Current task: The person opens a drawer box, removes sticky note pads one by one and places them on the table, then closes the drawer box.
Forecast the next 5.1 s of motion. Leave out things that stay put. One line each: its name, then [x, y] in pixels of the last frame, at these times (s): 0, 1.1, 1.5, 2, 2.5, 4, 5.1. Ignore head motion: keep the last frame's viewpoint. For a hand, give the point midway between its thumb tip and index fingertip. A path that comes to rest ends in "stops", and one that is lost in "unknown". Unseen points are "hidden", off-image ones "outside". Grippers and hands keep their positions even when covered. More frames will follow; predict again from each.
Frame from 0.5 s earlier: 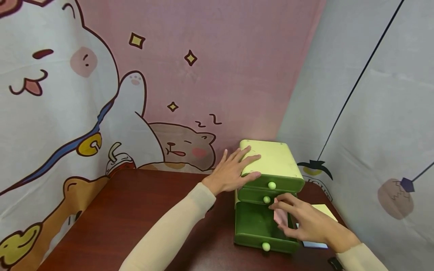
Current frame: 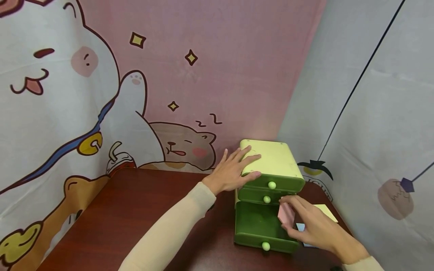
pink sticky note pad: [286, 215] [297, 223] [307, 229] [313, 241] [314, 255] [328, 257] [328, 257]
green drawer with round knob: [264, 236] [264, 236] [264, 236] [264, 236] [264, 236] [264, 235] [264, 226]
right hand: [286, 215] [298, 224] [304, 228] [315, 240] [318, 260] [272, 245] [269, 238]

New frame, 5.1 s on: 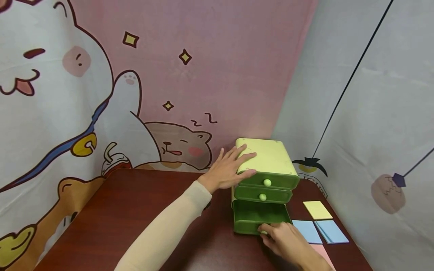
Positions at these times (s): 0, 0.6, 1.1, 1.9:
green drawer with round knob: [260, 224] [258, 215] [258, 210] [258, 207]
right hand: [265, 235] [264, 222] [262, 216] [261, 213]

